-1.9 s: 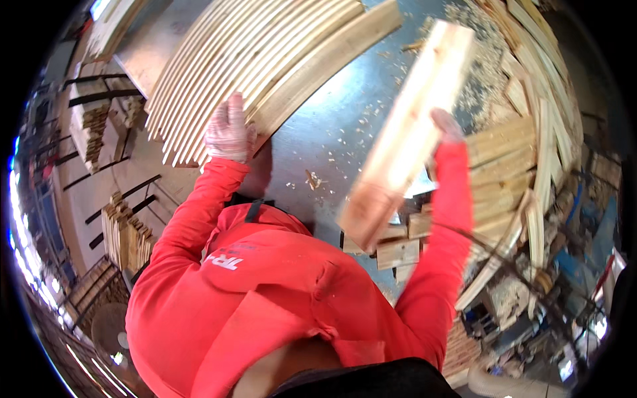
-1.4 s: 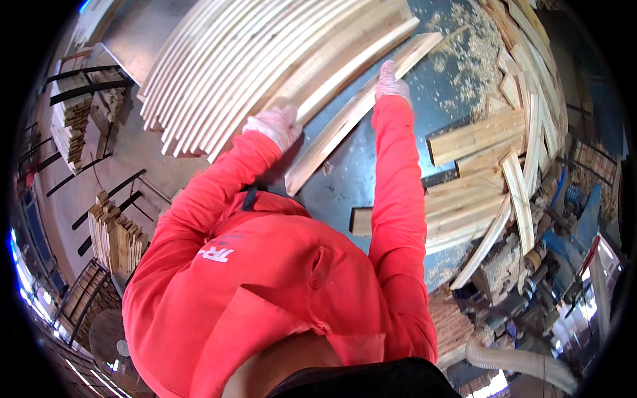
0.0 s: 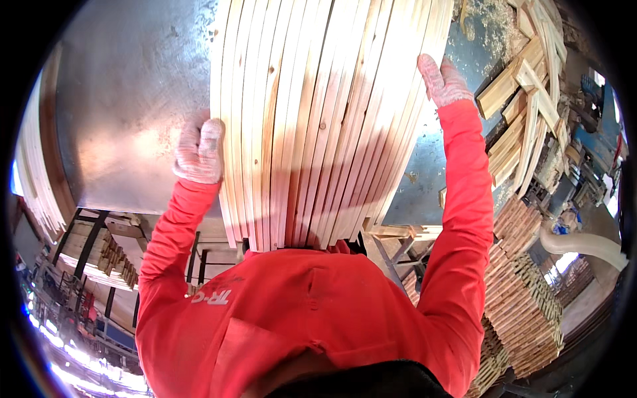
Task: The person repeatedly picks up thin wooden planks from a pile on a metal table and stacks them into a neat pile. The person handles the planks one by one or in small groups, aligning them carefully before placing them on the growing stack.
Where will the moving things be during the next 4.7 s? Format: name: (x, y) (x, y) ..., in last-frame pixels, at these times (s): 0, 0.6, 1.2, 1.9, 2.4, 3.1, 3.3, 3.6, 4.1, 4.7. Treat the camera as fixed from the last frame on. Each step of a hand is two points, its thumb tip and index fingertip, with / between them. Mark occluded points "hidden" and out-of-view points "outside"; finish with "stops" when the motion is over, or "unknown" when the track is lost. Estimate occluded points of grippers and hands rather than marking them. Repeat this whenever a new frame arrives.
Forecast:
bundle of thin wooden planks: (318, 119) (317, 115) (320, 111) (320, 111) (320, 111) (320, 111) (320, 111) (250, 108) (258, 95) (170, 111)
wide reddish pine plank: (420, 114) (407, 107) (371, 57) (456, 95) (434, 107) (210, 36) (234, 5) (353, 55) (366, 33) (236, 35)
wide pale knotty plank: hidden hidden hidden hidden hidden hidden hidden hidden (157, 128) (104, 138)
left hand: (214, 124)/(214, 110) outside unknown
right hand: (416, 60)/(426, 51) (386, 160)/(400, 135) (382, 126)/(377, 111) (431, 146)/(437, 142) (411, 155)/(412, 148) outside (268, 178)/(320, 73) (423, 176)/(345, 118) (378, 107)/(385, 68) (238, 134)/(253, 82)

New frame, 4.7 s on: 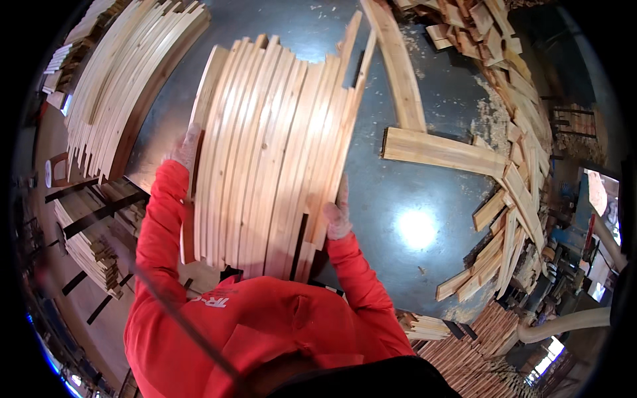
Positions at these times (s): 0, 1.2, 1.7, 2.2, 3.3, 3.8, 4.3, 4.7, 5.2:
bundle of thin wooden planks: (271, 159) (240, 138) (240, 138) (231, 135) (191, 144) (206, 143) (223, 142) (219, 116) (258, 40)
wide pale knotty plank: (199, 139) (147, 178) (73, 277) (72, 272) hidden hidden hidden hidden hidden
thin pale wooden plank: hidden hidden hidden (256, 130) (130, 98) (144, 89) stops
long pinkish wooden plank: hidden hidden hidden hidden hidden hidden (312, 50) outside (329, 207)
left hand: (197, 124)/(198, 137) (157, 235)/(164, 221) (85, 285)/(85, 286) (75, 256)/(74, 258) (117, 194)/(109, 178) (148, 142)/(142, 124) (174, 88)/(191, 75) (131, 41)/(169, 35) (160, 3)/outside
right hand: (327, 202)/(343, 171) (428, 122)/(439, 111) (299, 143)/(317, 131) (319, 161)/(334, 162) (254, 186)/(270, 166) (278, 127)/(289, 118) (306, 106)/(296, 95) (344, 86)/(331, 74) (375, 59)/(366, 37)

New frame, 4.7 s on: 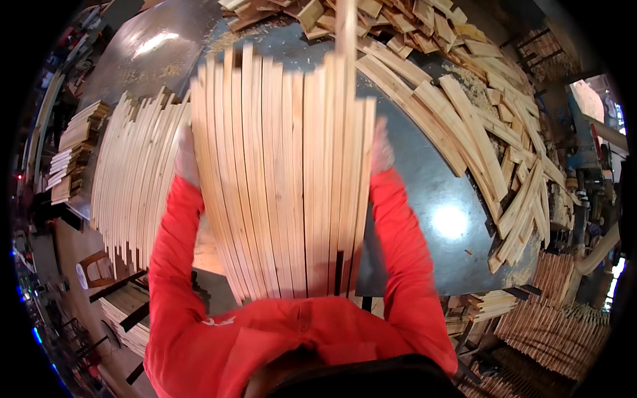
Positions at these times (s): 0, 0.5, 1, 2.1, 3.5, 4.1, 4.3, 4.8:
bundle of thin wooden planks: (284, 174) (304, 106) (303, 166) (217, 175) stops
thin knotty wooden plank: hidden hidden hidden (278, 141) (256, 146) stops
wide knotty pine plank: hidden hidden hidden hidden (273, 76) (255, 65) (254, 67) (275, 84)
long pinkish wooden plank: (345, 50) (397, 221) (347, 244) (246, 222) stops
short yellowish wooden plank: hidden hidden hidden hidden (349, 137) (398, 152) (384, 145) (384, 145)
broad flat wooden plank: hidden hidden hidden hidden (342, 152) (368, 190) (361, 234) (361, 234)
left hand: (179, 123)/(209, 114) (206, 84)/(224, 76) (253, 184)/(240, 170) (291, 235)/(265, 207) (275, 263)/(278, 246) (296, 76)/(262, 85) (292, 85)/(256, 85) (302, 134)/(271, 117)
right hand: (369, 122)/(352, 115) (394, 97)/(374, 79) (351, 194)/(368, 172) (318, 210)/(314, 189) (347, 164)/(358, 134) (376, 185)/(374, 165) (347, 109)/(347, 93) (325, 49)/(344, 30)

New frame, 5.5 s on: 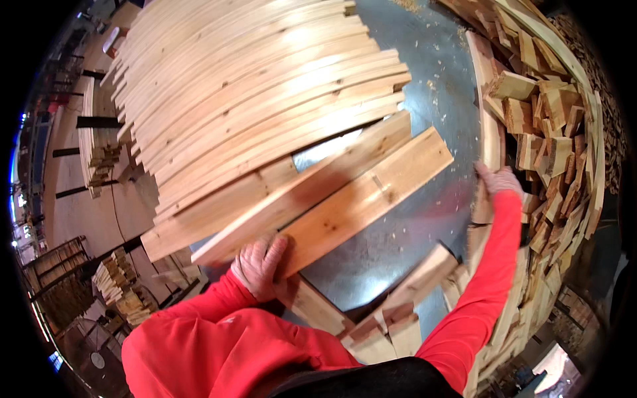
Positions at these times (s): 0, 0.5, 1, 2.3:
wide knotty pine plank: (363, 199) (335, 236) (342, 264) (300, 243)
pale pine plank: (488, 124) (411, 253) (409, 264) (433, 258)
left hand: (281, 272)/(285, 239) (261, 280)/(270, 240) (279, 282)/(295, 267) (273, 248)/(275, 200)
right hand: (477, 163)/(508, 173) (374, 274)/(400, 288) (313, 288)/(358, 276) (376, 263)/(426, 274)

